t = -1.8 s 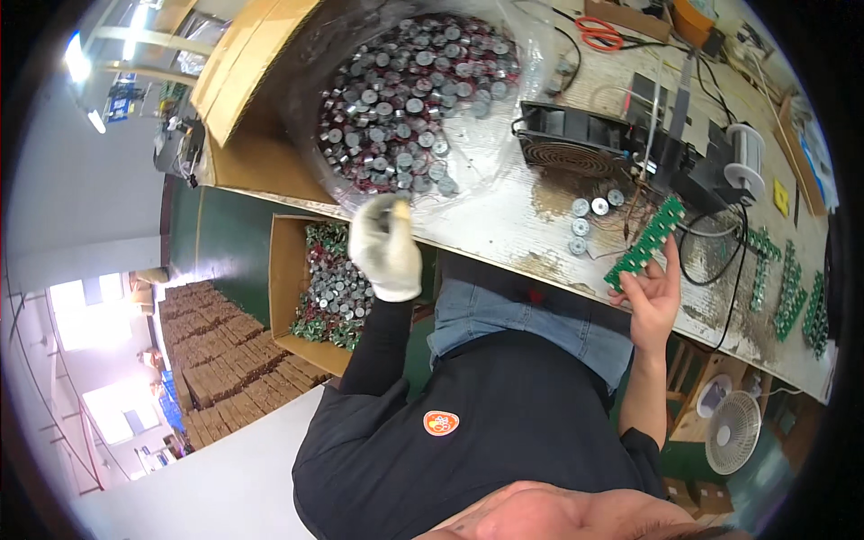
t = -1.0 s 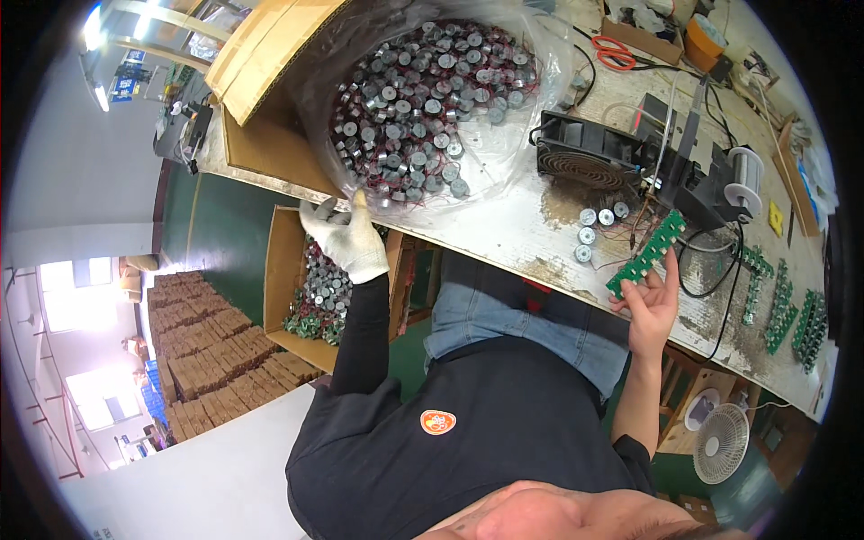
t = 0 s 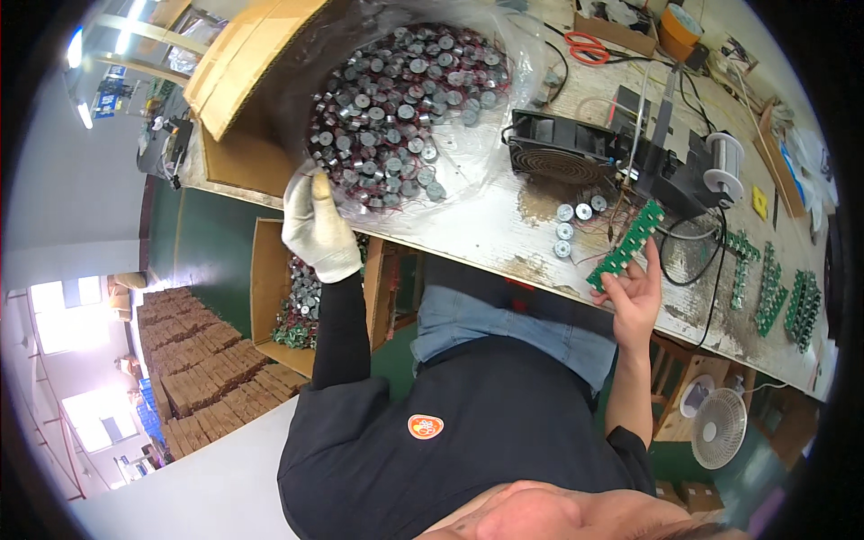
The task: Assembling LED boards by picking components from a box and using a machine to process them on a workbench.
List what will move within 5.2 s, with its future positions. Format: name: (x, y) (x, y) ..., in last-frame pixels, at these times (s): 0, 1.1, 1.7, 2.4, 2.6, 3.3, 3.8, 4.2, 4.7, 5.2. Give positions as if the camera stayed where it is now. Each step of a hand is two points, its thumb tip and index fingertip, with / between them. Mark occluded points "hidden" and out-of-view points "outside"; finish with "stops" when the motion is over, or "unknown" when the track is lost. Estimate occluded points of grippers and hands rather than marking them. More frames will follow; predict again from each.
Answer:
green circuit board strip: (626, 244) (624, 235) (626, 237) (631, 232) (628, 235) (627, 236) (625, 237) (639, 233) stops
left hand: (322, 174)/(321, 170) (580, 265)/(577, 264) (581, 266)/(574, 266) (584, 264)/(576, 265) (579, 266)/(573, 268) (582, 261)/(574, 263) (580, 261)/(571, 263) (538, 255)/(529, 219) (355, 204)/(346, 200) (347, 178)/(341, 176)

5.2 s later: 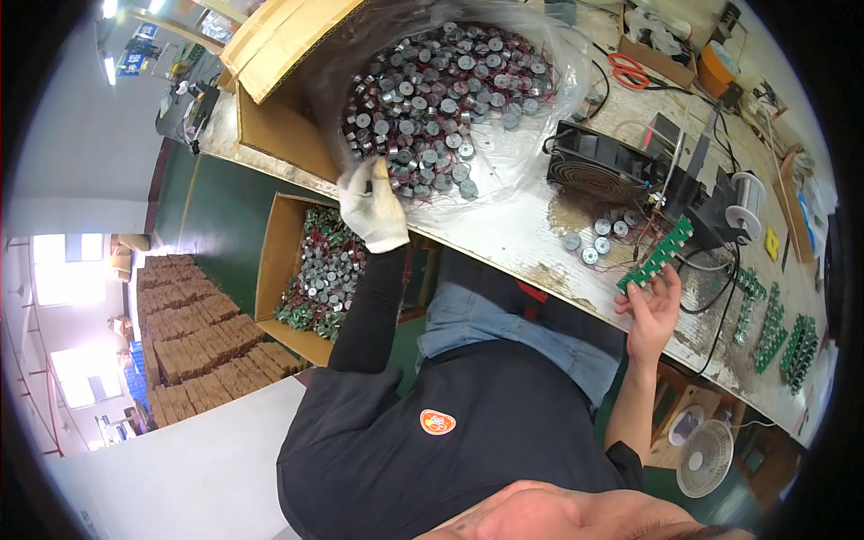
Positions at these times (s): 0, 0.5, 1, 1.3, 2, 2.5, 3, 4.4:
left hand: (381, 163)/(375, 160) (441, 157)/(439, 152) (562, 255)/(562, 252) (586, 278)/(587, 274) (606, 292)/(606, 285) (605, 284)/(602, 284) (607, 276)/(604, 280) (605, 271)/(603, 274)

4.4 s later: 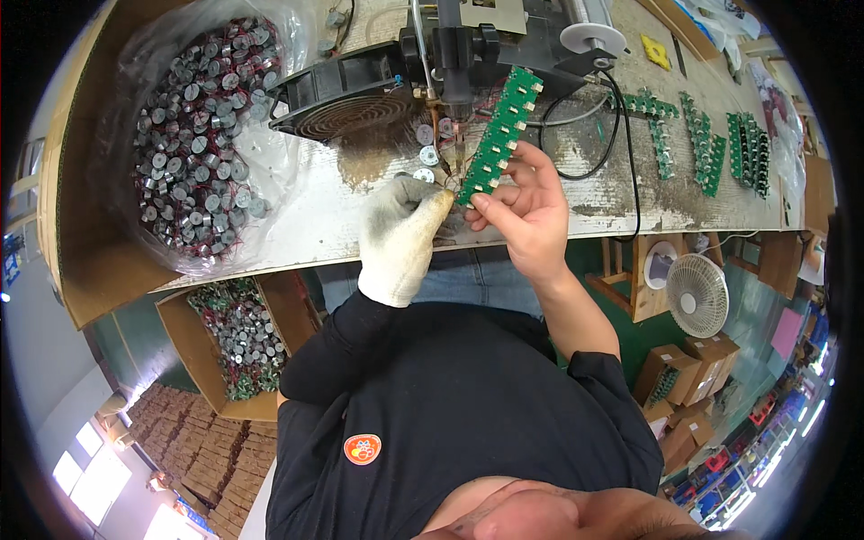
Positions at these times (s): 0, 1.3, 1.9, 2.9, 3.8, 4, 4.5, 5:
green circuit board strip: hidden (551, 240) (557, 201) (558, 128) (607, 118) (610, 109) (619, 128) (607, 137)
left hand: (441, 196)/(444, 199) (508, 271)/(514, 238) (594, 212)/(588, 184) (574, 145)/(581, 134) (615, 144)/(606, 124) (621, 138)/(612, 121) (623, 152)/(617, 135) (622, 164)/(609, 129)

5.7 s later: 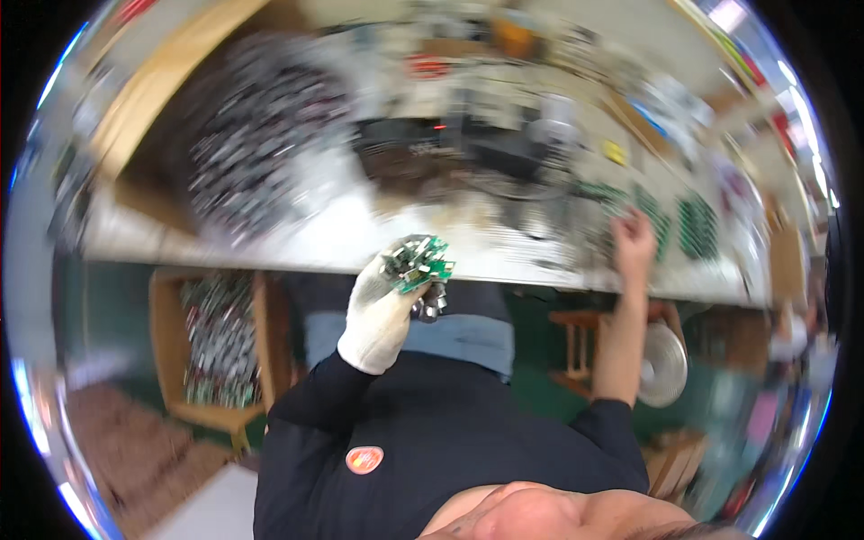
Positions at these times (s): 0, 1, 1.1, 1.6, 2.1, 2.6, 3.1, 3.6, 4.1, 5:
green circuit board strip: (598, 192) hidden hidden (603, 239) (537, 248) (535, 259) (493, 270) (472, 267) (468, 264) (466, 263)
small round silver component with wires: hidden hidden hidden hidden hidden (343, 183) (376, 208) (415, 212) stops
left hand: (433, 269)/(437, 244) (222, 296)/(196, 289) (217, 288)/(195, 280) (261, 213)/(249, 219) (261, 206)/(263, 208) (342, 190)/(349, 186) (406, 229)/(402, 228) (451, 244)/(449, 244) (454, 237)/(457, 246) (450, 237)/(456, 244)
right hand: (619, 221)/(629, 210) (653, 203)/(653, 193) (658, 209)/(655, 196) (610, 261)/(620, 245) (543, 261)/(550, 240) (535, 252)/(544, 235) (498, 272)/(502, 251) (478, 267)/(482, 248) stops

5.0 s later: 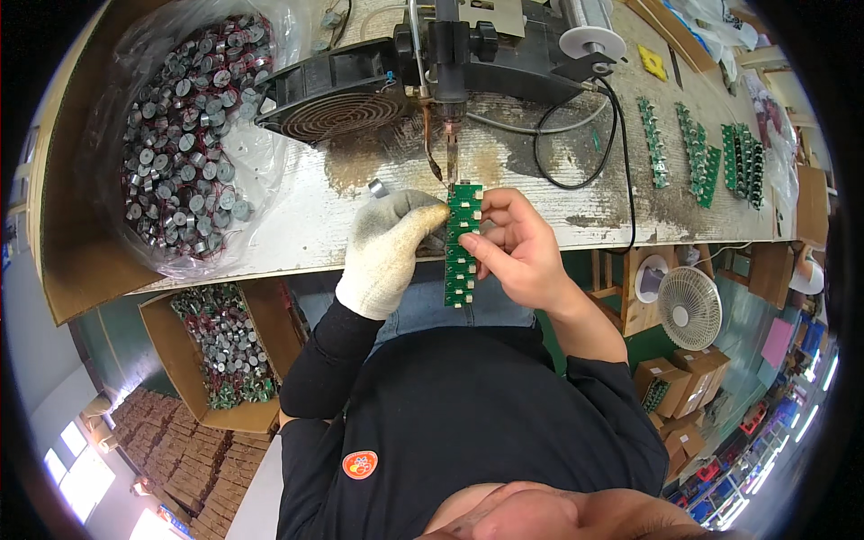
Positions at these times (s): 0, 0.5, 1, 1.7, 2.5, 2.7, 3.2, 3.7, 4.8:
green circuit board strip: (462, 244) (464, 247) (465, 248) (500, 211) (494, 211) (487, 211) (472, 225) (468, 228) (465, 228)
small round silver component with wires: (377, 188) (376, 184) (379, 183) (374, 166) stops
small round silver component with wires: hidden hidden hidden hidden (287, 205) (339, 210) hidden hidden hidden
left hand: (434, 208)/(444, 212) (431, 200)/(438, 205) (435, 201)/(438, 210) (281, 204)/(261, 197) (283, 213)/(272, 207) (328, 213)/(324, 198) (425, 216)/(429, 213) (440, 208)/(441, 214) (437, 206)/(435, 214)
right hand: (471, 242)/(473, 211) (471, 245)/(475, 214) (471, 247)/(477, 215) (501, 213)/(510, 168) (496, 218)/(503, 170) (488, 230)/(499, 169) (473, 247)/(483, 188) (469, 249)/(477, 193) (464, 249)/(473, 194)

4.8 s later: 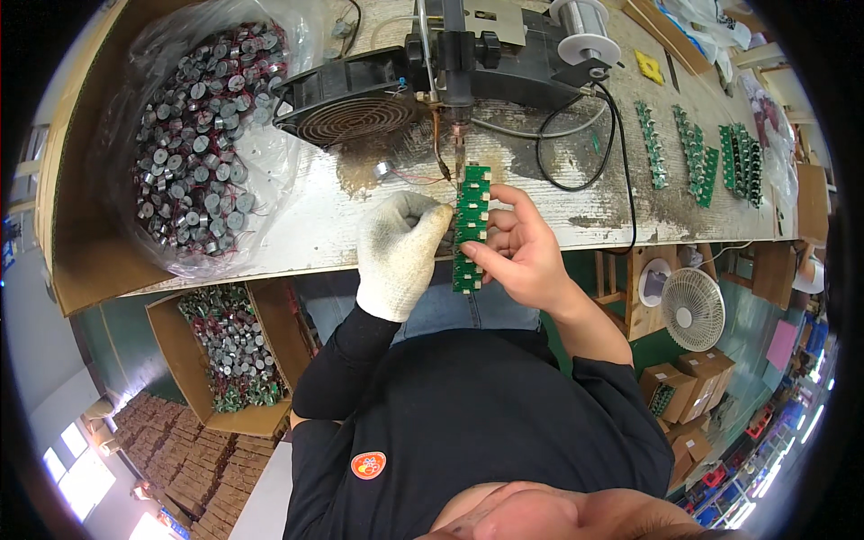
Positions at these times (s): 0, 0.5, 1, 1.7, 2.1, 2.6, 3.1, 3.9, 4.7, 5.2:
green circuit board strip: (471, 228) (473, 230) (482, 218) (493, 203) (492, 202) (491, 205) (490, 204) (475, 213) stops
small round silver component with wires: hidden hidden hidden hidden (233, 204) (273, 236) (293, 187) (375, 204) hidden hidden
left hand: (444, 207)/(442, 215) (441, 199)/(444, 206) (443, 200)/(446, 207) (268, 203)/(240, 196) (282, 208)/(263, 218) (286, 218)/(275, 219) (306, 198)/(301, 187) (445, 216)/(446, 222) (444, 204)/(449, 209) (445, 208)/(446, 211)

